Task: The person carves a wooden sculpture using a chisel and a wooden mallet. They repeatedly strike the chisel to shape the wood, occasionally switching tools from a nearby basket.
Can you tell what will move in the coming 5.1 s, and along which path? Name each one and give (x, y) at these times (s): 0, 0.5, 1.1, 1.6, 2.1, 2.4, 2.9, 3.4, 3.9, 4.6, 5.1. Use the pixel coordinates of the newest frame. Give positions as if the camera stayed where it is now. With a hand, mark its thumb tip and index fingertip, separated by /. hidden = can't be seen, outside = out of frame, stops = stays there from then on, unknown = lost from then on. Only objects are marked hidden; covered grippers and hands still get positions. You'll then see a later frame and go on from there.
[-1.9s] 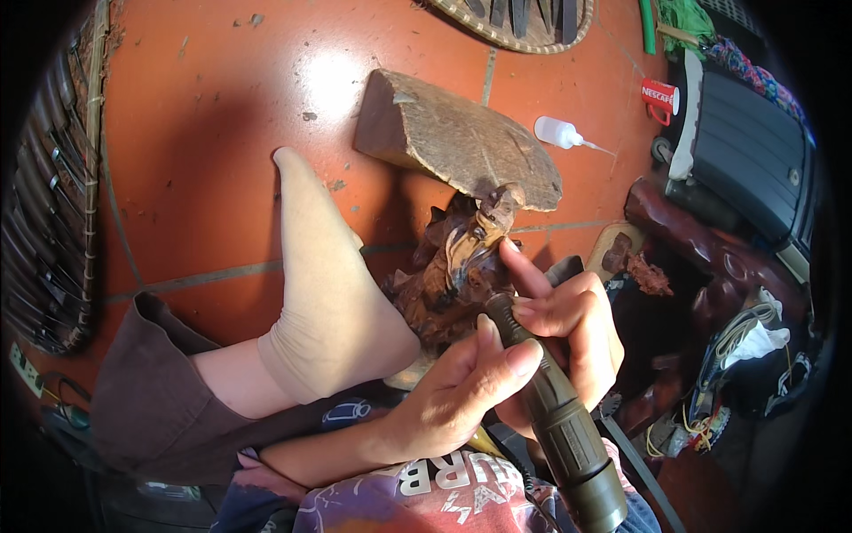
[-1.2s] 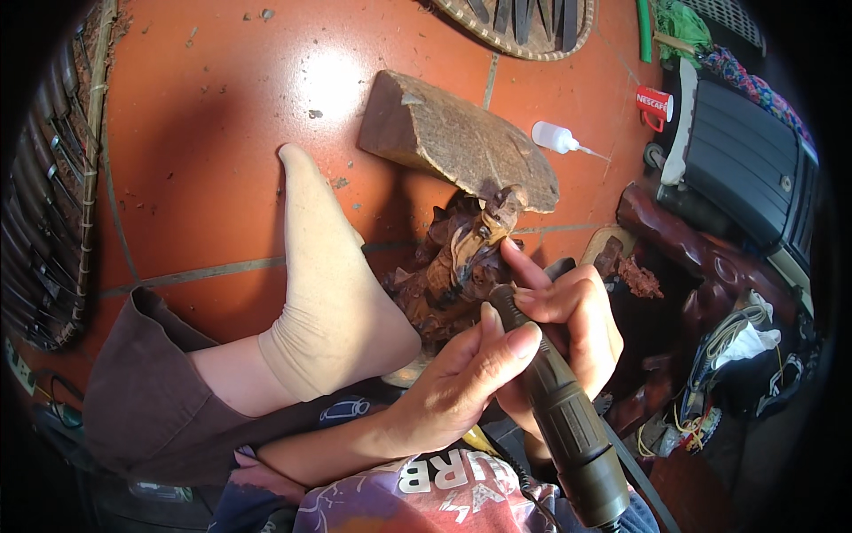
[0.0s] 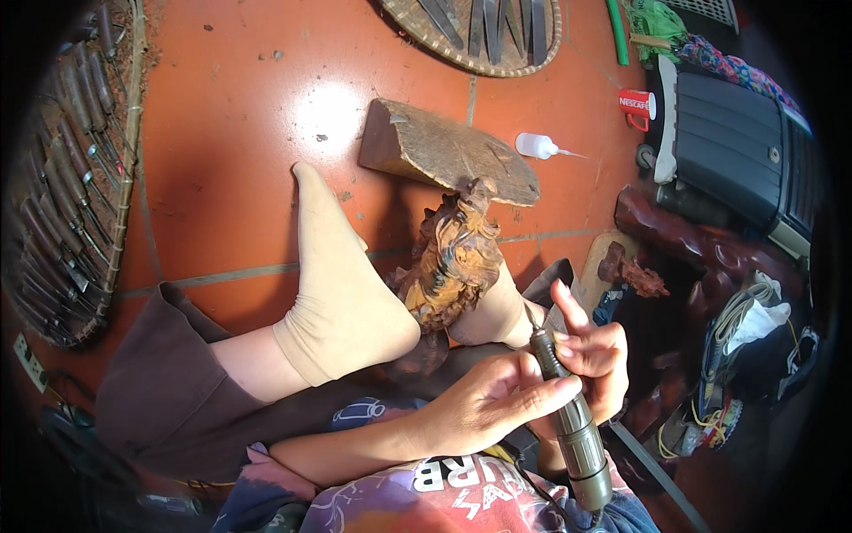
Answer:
dark green rotary carving tool: (572, 420) (556, 429) (538, 423) (565, 438) (635, 377) (615, 316) (565, 217) stops
wooden mallet: hidden hidden hidden hidden hidden hidden hidden hidden hidden (569, 212) (590, 263)
left hand: (564, 381)/(556, 393) (559, 403)/(557, 397) (527, 381)/(519, 361) (543, 409)/(536, 398) (582, 424)/(582, 405) (478, 359)/(468, 353) (437, 294)/(459, 229) (449, 319)/(459, 285) (458, 343)/(467, 324) (452, 382)/(444, 368) (62, 324)/(63, 306)
right hand: (530, 362)/(564, 354) (562, 403)/(575, 402) (474, 430)/(490, 429) (510, 411)/(513, 417) (620, 388)/(635, 373) (644, 307)/(657, 292) (559, 216)/(571, 204) (560, 226)/(574, 214) (562, 222)/(578, 209) (569, 200)/(563, 201) (600, 253)/(607, 249)

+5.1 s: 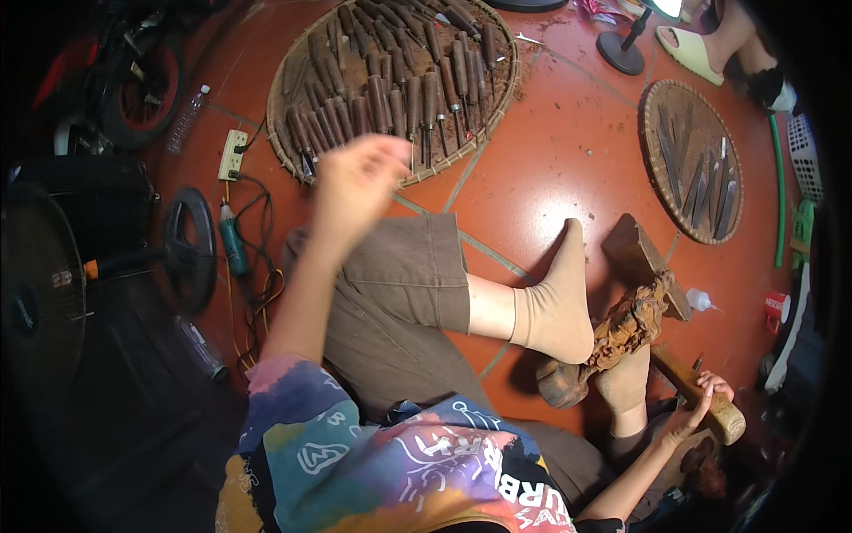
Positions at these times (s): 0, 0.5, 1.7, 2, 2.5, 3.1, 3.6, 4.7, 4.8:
thin-bladed chisel with dark wooden handle: hidden hidden (502, 99) (628, 180) (635, 217) (603, 226) (603, 220) (580, 307) (588, 300)
left hand: (402, 154)/(408, 150) (380, 143)/(368, 151) (525, 142)/(518, 132) (636, 251)/(644, 233) (639, 284)/(642, 273) (638, 288)/(638, 275) (633, 287)/(636, 274) (635, 297)/(638, 299) (634, 294)/(636, 296)
right hand: (708, 387)/(712, 388) (713, 385)/(719, 386) (713, 397)/(719, 393) (715, 390)/(721, 385) (718, 395)/(723, 388) (719, 390)/(725, 386) (720, 391)/(726, 386) (705, 374)/(718, 377) (691, 361)/(707, 366)

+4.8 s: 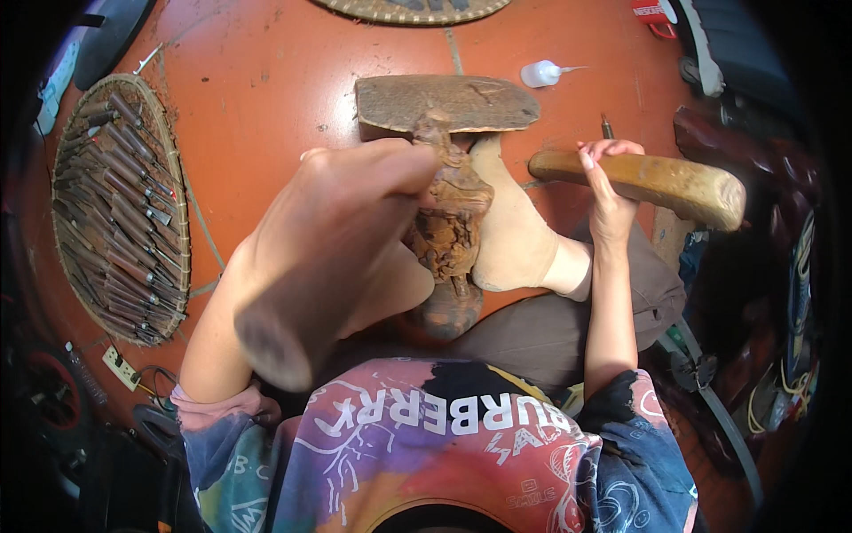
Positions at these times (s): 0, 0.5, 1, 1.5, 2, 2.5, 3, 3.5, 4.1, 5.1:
wooden mallet: (639, 179) (563, 10) (659, 99) (552, 13) (624, 142) (616, 157) (612, 163) (571, 255) (321, 398) (631, 125)
thin-bladed chisel with dark wooden handle: (335, 277) (359, 127) (375, 143) (273, 174) (354, 307) (394, 316) (406, 319) (401, 314) hidden (255, 261)
left hand: (401, 192)/(400, 197) (404, 163)/(400, 160) (413, 167)/(401, 164) (359, 172)/(346, 171) (413, 231)/(385, 248) (435, 228)/(411, 247) (439, 221)/(420, 244) (432, 221)/(417, 231) (403, 208)/(403, 200) (332, 236)/(309, 236)

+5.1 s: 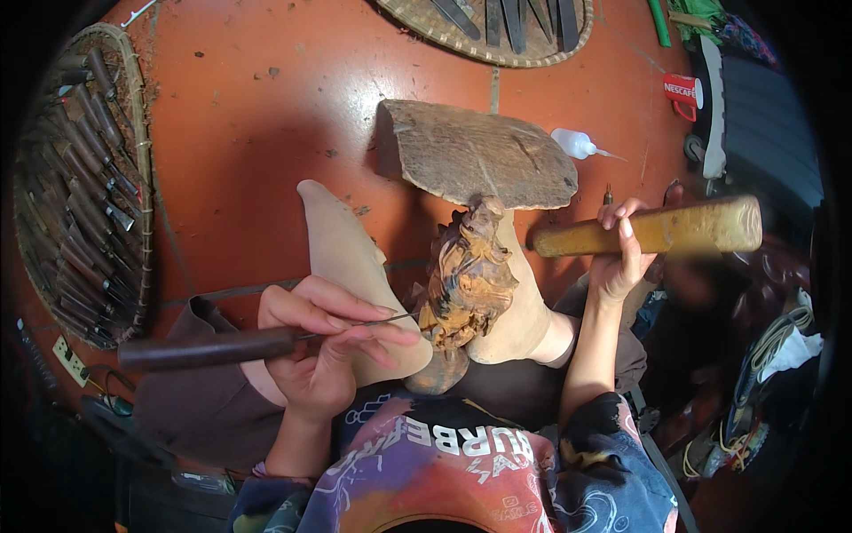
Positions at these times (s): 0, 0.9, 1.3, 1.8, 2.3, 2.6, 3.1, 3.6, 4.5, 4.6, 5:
wooden mallet: (650, 231) (643, 257) (632, 262) (638, 262) (635, 258) (632, 256) (633, 251) (629, 239) (630, 234) stops
thin-bladed chisel with dark wooden handle: (260, 345) (290, 349) (322, 358) (259, 323) (269, 256) (267, 261) (101, 291) hidden hidden hidden hidden
left hand: (357, 329)/(325, 318) (392, 314)/(356, 315) (401, 313)/(371, 324) (384, 329)/(353, 312) (369, 318)/(344, 302) (374, 307)/(350, 292) (195, 312)/(174, 293) (98, 246)/(95, 242) (45, 279)/(47, 276) (47, 282)/(50, 280) (62, 301)/(66, 301)
right hand: (626, 225)/(664, 186) (645, 256)/(652, 228) (626, 254)/(633, 231) (630, 252)/(637, 232) (629, 248)/(637, 229) (628, 244)/(635, 227) (625, 234)/(632, 221) (626, 225)/(633, 215) (628, 218)/(633, 212) stops

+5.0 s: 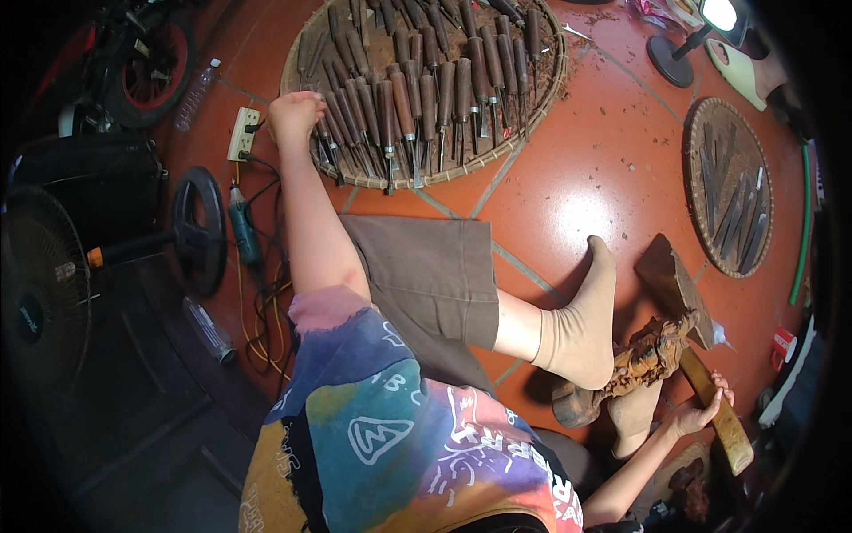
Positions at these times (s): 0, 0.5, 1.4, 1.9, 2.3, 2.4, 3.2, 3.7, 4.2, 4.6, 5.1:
gouge chisel with dark wooden handle: (314, 133) (306, 123) (713, 264) (711, 261) (711, 255) (711, 256) (716, 266) (729, 273) (734, 283) (742, 309) (724, 275)
left hand: (322, 95)/(321, 99) (328, 96)/(322, 97) (708, 267)/(717, 276) (716, 249)/(726, 269) (710, 233)/(722, 261) (711, 233)/(723, 261) (717, 227)/(731, 269) (727, 217)/(743, 268) (738, 258)/(752, 283) (745, 269)/(732, 329) (729, 218)/(729, 271)

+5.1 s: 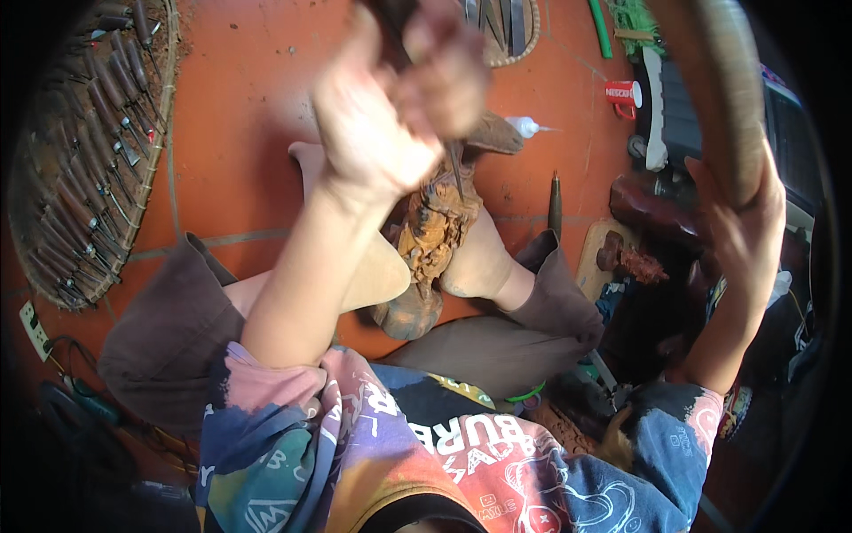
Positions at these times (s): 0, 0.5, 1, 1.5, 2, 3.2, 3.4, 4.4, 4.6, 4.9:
wooden mallet: (722, 87) (676, 76) (665, 82) (657, 50) (654, 96) (571, 185) (576, 184) (584, 187) stops
thin-bladed chisel with dark wooden handle: hidden hidden hidden hidden hidden (85, 236) (93, 224) (298, 129) (353, 142) (352, 140)
gouge chisel with dark wooden handle: (419, 67) (424, 88) (425, 96) (454, 88) (409, 69) hidden hidden hidden hidden hidden
left hand: outside/(420, 56) outside/(415, 36) (373, 2)/(422, 48) (392, 36)/(472, 96) (337, 5)/(403, 77) (93, 213)/(84, 225) (117, 211)/(105, 220) (391, 178)/(385, 159) (428, 183)/(425, 167) (426, 185)/(424, 173)
right hand: (707, 164)/(717, 102) (649, 152)/(663, 93) (646, 157)/(652, 101) (704, 91)/(706, 34) (663, 185)/(675, 107) (556, 170)/(568, 163) (543, 166)/(564, 157) stops

